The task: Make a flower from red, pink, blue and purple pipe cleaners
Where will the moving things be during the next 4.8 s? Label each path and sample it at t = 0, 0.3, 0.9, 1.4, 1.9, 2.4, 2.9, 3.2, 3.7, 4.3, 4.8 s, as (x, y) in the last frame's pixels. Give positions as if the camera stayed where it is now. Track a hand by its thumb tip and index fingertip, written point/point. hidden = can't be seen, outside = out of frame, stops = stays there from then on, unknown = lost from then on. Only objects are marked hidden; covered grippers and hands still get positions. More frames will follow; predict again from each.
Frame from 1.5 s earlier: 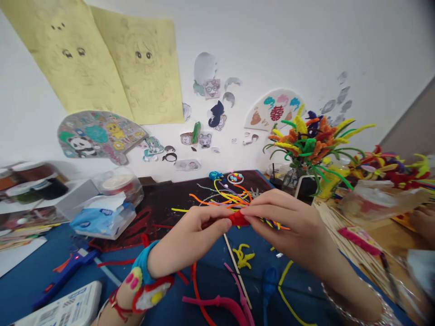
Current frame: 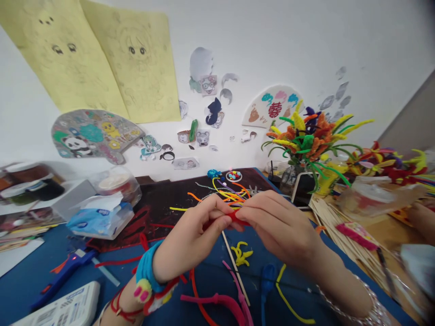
red pipe cleaner petal: (234, 216) (244, 210) (240, 210) (238, 214) (238, 214) (244, 215) (239, 214) (245, 209) (245, 210) (247, 210) (245, 213)
left hand: (231, 218)/(232, 218) (229, 217)/(234, 213) (232, 214)/(235, 209) (231, 216)/(237, 212) (229, 219)/(238, 212) (229, 218)/(237, 212) (230, 219)/(238, 212) (233, 214)/(233, 210) (232, 215)/(233, 214) (234, 219)/(240, 219) (242, 219)/(241, 223)
right hand: (250, 219)/(239, 221) (253, 211)/(246, 195) (247, 212)/(243, 212) (248, 210)/(244, 217) (247, 216)/(241, 216) (250, 214)/(241, 208) (244, 217)/(241, 210) (244, 217)/(236, 196) (253, 210)/(243, 203) (261, 206)/(256, 212) (248, 210)/(243, 212)

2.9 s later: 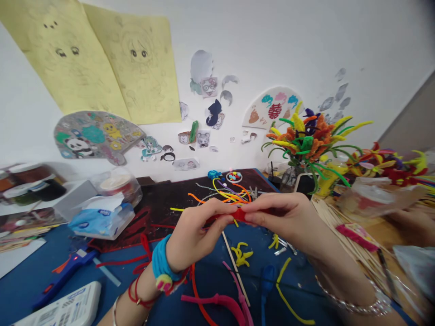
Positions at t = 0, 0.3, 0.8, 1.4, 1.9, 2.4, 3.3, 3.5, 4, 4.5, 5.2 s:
red pipe cleaner petal: (239, 215) (245, 210) (244, 210) (246, 210) (244, 214) (241, 219) (241, 212) (241, 215) (242, 199) (244, 201) (239, 207)
left hand: (230, 219)/(237, 213) (233, 215)/(233, 210) (232, 215)/(233, 214) (233, 220)/(240, 220) (241, 220)/(240, 223) (245, 223)/(239, 233) (246, 223)/(245, 234) (251, 231)/(249, 236) (236, 213)/(239, 217) (238, 215)/(240, 224) (235, 219)/(237, 226)
right hand: (244, 217)/(241, 210) (243, 217)/(236, 197) (253, 211)/(243, 203) (261, 207)/(256, 213) (247, 210)/(243, 213) (242, 217)/(238, 218) (239, 200)/(238, 207) (239, 202)/(237, 207) (248, 201)/(245, 197) (246, 205)/(246, 207) (249, 210)/(244, 212)

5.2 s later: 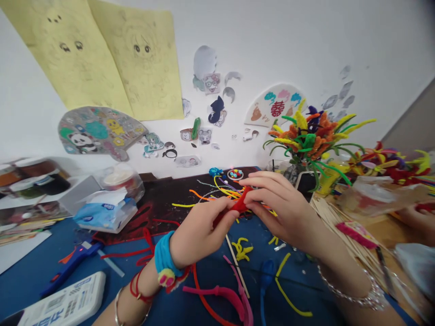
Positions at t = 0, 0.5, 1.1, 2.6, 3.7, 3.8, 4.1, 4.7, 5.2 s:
red pipe cleaner petal: (241, 201) (241, 208) (241, 215) (250, 232) (238, 196) (236, 197) (239, 199) (242, 202) (242, 204)
left hand: (237, 212)/(239, 219) (238, 225)/(238, 237) (239, 221)/(239, 230) (242, 237)/(236, 248) (237, 208)/(236, 206) (238, 208)/(238, 213) (239, 208)/(238, 221) (241, 212)/(241, 228) (237, 213)/(237, 229)
right hand: (251, 204)/(246, 206) (242, 223)/(239, 226) (251, 215)/(247, 215) (262, 237)/(255, 233) (247, 192)/(237, 188) (245, 194)/(234, 190) (242, 192)/(235, 194) (245, 194)/(237, 195) (246, 200)/(240, 202)

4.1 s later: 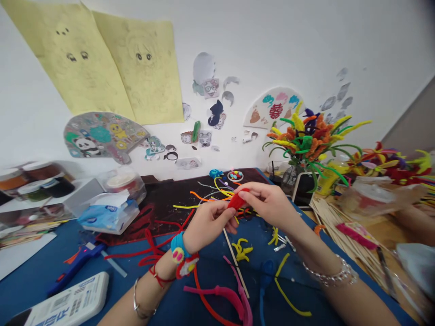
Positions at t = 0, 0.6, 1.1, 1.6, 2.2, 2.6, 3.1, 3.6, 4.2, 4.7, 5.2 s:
red pipe cleaner petal: (237, 200) (240, 203) (240, 205) (236, 207) (230, 202) (231, 205) (232, 215) (235, 227) (239, 232) (233, 230) (239, 241)
left hand: (237, 209)/(237, 222) (239, 213)/(239, 228) (236, 214)/(235, 229) (230, 210)/(229, 222) (224, 206)/(223, 216) (228, 208)/(233, 215) (231, 212)/(227, 225) (238, 226)/(221, 236) (233, 231)/(223, 235) (225, 228)/(220, 234) (225, 239)/(214, 242)
right hand: (240, 194)/(233, 195) (242, 195)/(236, 196) (244, 201)/(239, 203) (241, 204)/(245, 208) (236, 202)/(245, 208) (232, 206)/(241, 210) (236, 208)/(243, 215) (242, 223)/(251, 235) (243, 228)/(253, 236) (239, 228)/(249, 235) (247, 240)/(257, 243)

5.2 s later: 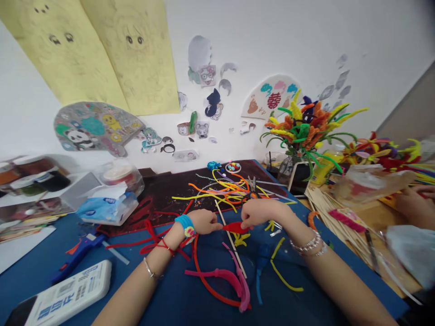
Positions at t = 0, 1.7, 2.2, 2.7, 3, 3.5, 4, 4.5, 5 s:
red pipe cleaner petal: (237, 227) (237, 220) (237, 220) (237, 220) (228, 226) (237, 221) (198, 187) (204, 185) (235, 201)
wooden stick: (230, 237) (230, 237) (230, 237) (230, 237) (230, 237) (230, 236) (227, 223) (227, 210) (225, 213)
right hand: (244, 226)/(254, 229) (255, 196)/(255, 199) (264, 201)/(261, 203) (261, 207)/(261, 211) (228, 227)/(235, 233) (231, 237)/(234, 238) (233, 228)/(233, 229) (231, 214)/(227, 216) (223, 222)/(230, 233)

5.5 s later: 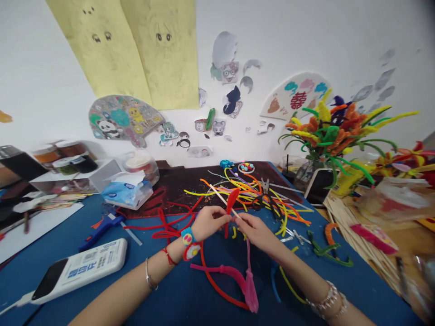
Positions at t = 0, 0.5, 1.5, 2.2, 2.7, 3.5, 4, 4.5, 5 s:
red pipe cleaner petal: (232, 198) (231, 194) (234, 193) (238, 213) (243, 220) (242, 221) (240, 214) (214, 191) (210, 188)
left hand: (233, 217)/(228, 221) (232, 212)/(226, 213) (227, 206)/(229, 208) (229, 215)/(229, 219) (239, 217)/(238, 235) (239, 223)/(241, 239) (240, 221)/(245, 231) (219, 199)/(224, 197) (216, 197)/(217, 198)
right hand: (237, 218)/(232, 223) (234, 236)/(234, 235) (246, 219)/(242, 213) (242, 217)/(245, 216) (250, 218)/(248, 220) (251, 219)/(250, 232) (243, 223)/(241, 227) (243, 229)/(242, 230) (250, 212)/(248, 211)

